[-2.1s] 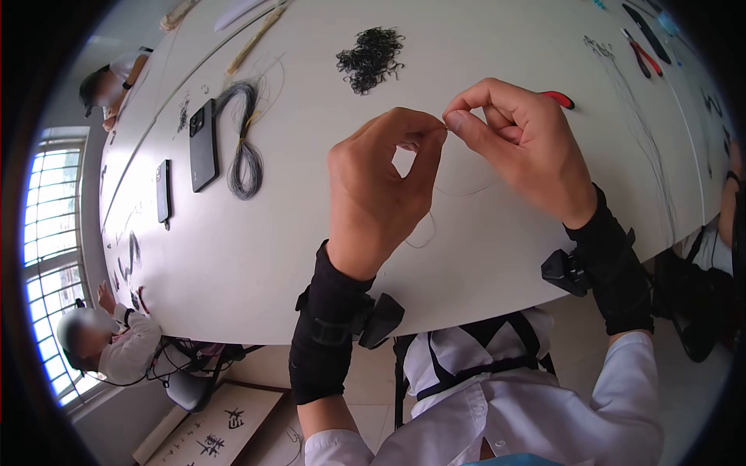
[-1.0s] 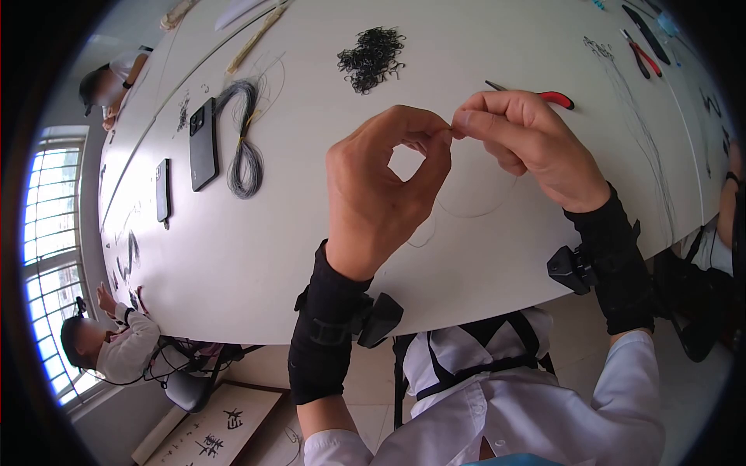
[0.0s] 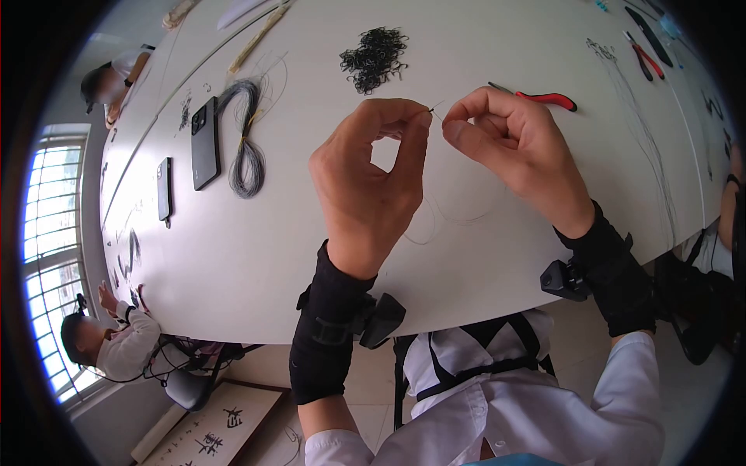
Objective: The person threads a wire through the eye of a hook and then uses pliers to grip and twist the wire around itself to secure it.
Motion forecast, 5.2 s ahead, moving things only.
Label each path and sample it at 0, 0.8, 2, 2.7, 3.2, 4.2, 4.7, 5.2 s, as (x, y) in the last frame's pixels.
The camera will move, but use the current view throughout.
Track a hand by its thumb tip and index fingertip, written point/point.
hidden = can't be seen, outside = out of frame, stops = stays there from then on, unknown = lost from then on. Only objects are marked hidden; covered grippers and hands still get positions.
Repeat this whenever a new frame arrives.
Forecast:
small black fishing hook: (430, 111) (461, 130) (442, 117) (470, 142) (447, 123) (447, 123) (448, 123) (455, 130)
thin gray wire strand: (462, 219) (471, 201) (469, 213) (479, 208) (465, 214) (469, 220) stops
left hand: (420, 121)/(414, 118) (444, 136)/(445, 131) (428, 125)/(424, 121) (457, 146)/(452, 142) (434, 134)/(430, 127) (436, 140)/(435, 128) (438, 138)/(433, 127) (444, 143)/(443, 126)
right hand: (450, 134)/(449, 131) (467, 119)/(468, 117) (461, 144)/(463, 138) (468, 120)/(460, 119) (474, 120)/(467, 130) (458, 126)/(457, 128) (461, 128)/(456, 131) (465, 125)/(460, 135)

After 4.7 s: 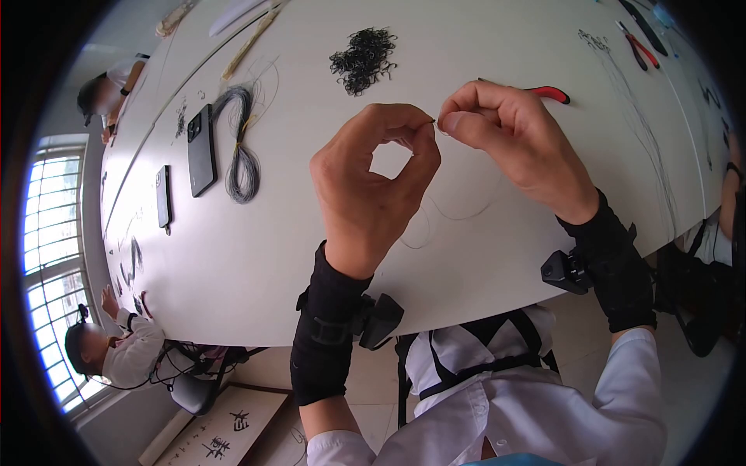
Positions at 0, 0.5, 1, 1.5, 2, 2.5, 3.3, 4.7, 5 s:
small black fishing hook: (434, 120) (441, 127) (433, 122) (421, 116) (431, 120) (425, 117) (424, 114) (451, 135) (451, 135)
left hand: (425, 136)/(419, 125) (431, 140)/(428, 124) (420, 140)/(416, 131) (412, 133)/(403, 127) (421, 137)/(412, 132) (420, 136)/(413, 130) (413, 130)/(407, 125) (432, 149)/(433, 142) (432, 148)/(435, 142)

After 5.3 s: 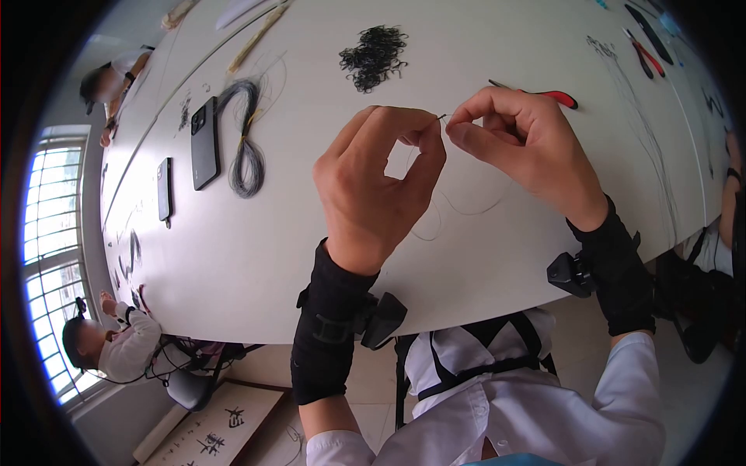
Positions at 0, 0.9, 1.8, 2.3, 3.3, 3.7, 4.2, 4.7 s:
small black fishing hook: (441, 116) (467, 142) (437, 119) (467, 145) (464, 143) (452, 130) (457, 141) (448, 125)
thin gray wire strand: (467, 213) (472, 217) (467, 213) (475, 211) (476, 211) (473, 226) (474, 220) (473, 234)
left hand: (426, 132)/(425, 128) (449, 147)/(451, 142) (424, 129)/(423, 122) (448, 152)/(448, 146) (448, 148)/(448, 143) (436, 139)/(436, 132) (444, 145)/(444, 140) (431, 135)/(429, 130)

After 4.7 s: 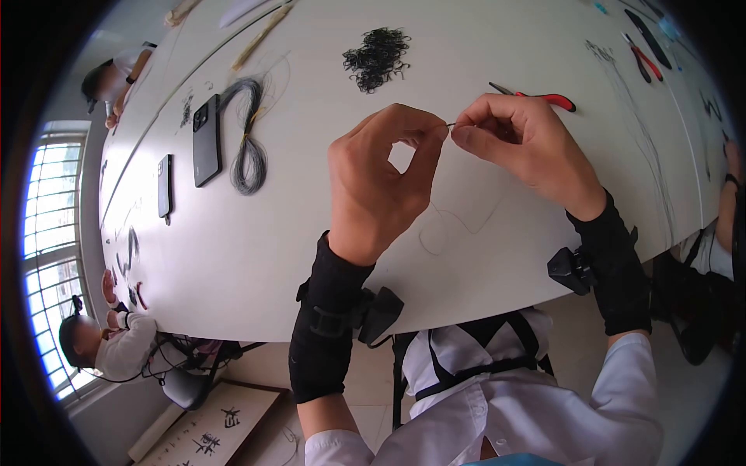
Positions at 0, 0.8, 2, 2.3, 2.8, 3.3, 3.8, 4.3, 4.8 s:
small black fishing hook: (450, 125) (467, 139) (468, 143) (459, 130) (453, 120) (443, 108) (450, 109) (452, 115) (441, 119)
thin gray wire strand: (473, 232) (480, 238) (485, 238) (484, 241) (481, 225) (510, 211) (526, 206) (530, 209) (533, 207)
left hand: (433, 134)/(431, 130) (451, 147)/(450, 140) (451, 151)/(450, 144) (446, 143)/(443, 135) (449, 131)/(443, 117) (433, 114)/(437, 110) (439, 117)/(451, 113) (431, 117)/(450, 121) (426, 109)/(439, 124)
right hand: (457, 138)/(460, 139) (463, 125)/(458, 128) (463, 125)/(460, 130) (463, 130)/(461, 141) (470, 121)/(448, 105) (458, 120)/(439, 131) (471, 116)/(460, 135) (460, 125)/(457, 132) (460, 130)/(459, 138)

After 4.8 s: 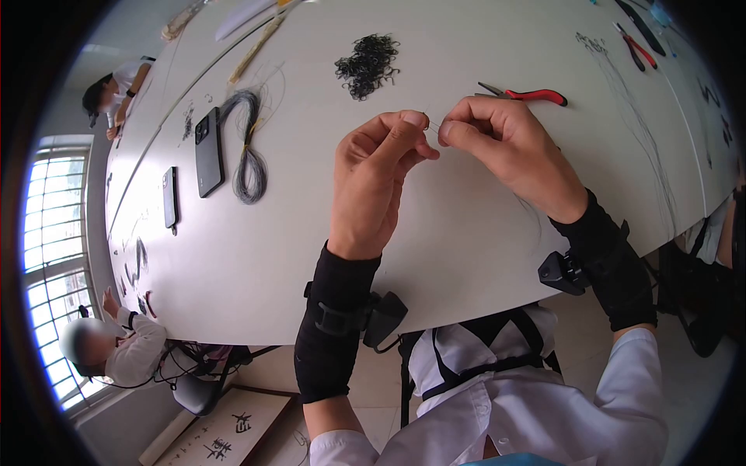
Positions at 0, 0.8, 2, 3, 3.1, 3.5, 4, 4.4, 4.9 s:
thin gray wire strand: (522, 204) (487, 165) (508, 51) (454, 125) (452, 125) (460, 133) (488, 87) (516, 80) (507, 108)
pliers with red and black handles: (522, 96) (497, 109) (628, 46) (499, 121) (502, 125) (517, 103) (554, 64) (623, 63) (609, 69)
left hand: (411, 115)/(425, 128) (405, 112)/(421, 124) (407, 116)/(422, 131) (404, 112)/(417, 134) (394, 110)/(409, 133) (415, 118)/(429, 133) (426, 127)/(437, 138) (424, 124)/(435, 139) (419, 117)/(434, 134)
right hand: (446, 132)/(447, 140) (501, 119)/(511, 108) (627, 44)/(623, 55) (482, 140)/(490, 142) (488, 143)/(497, 148) (497, 122)/(498, 103) (538, 62)/(533, 78) (609, 54)/(596, 57) (587, 70)/(588, 68)

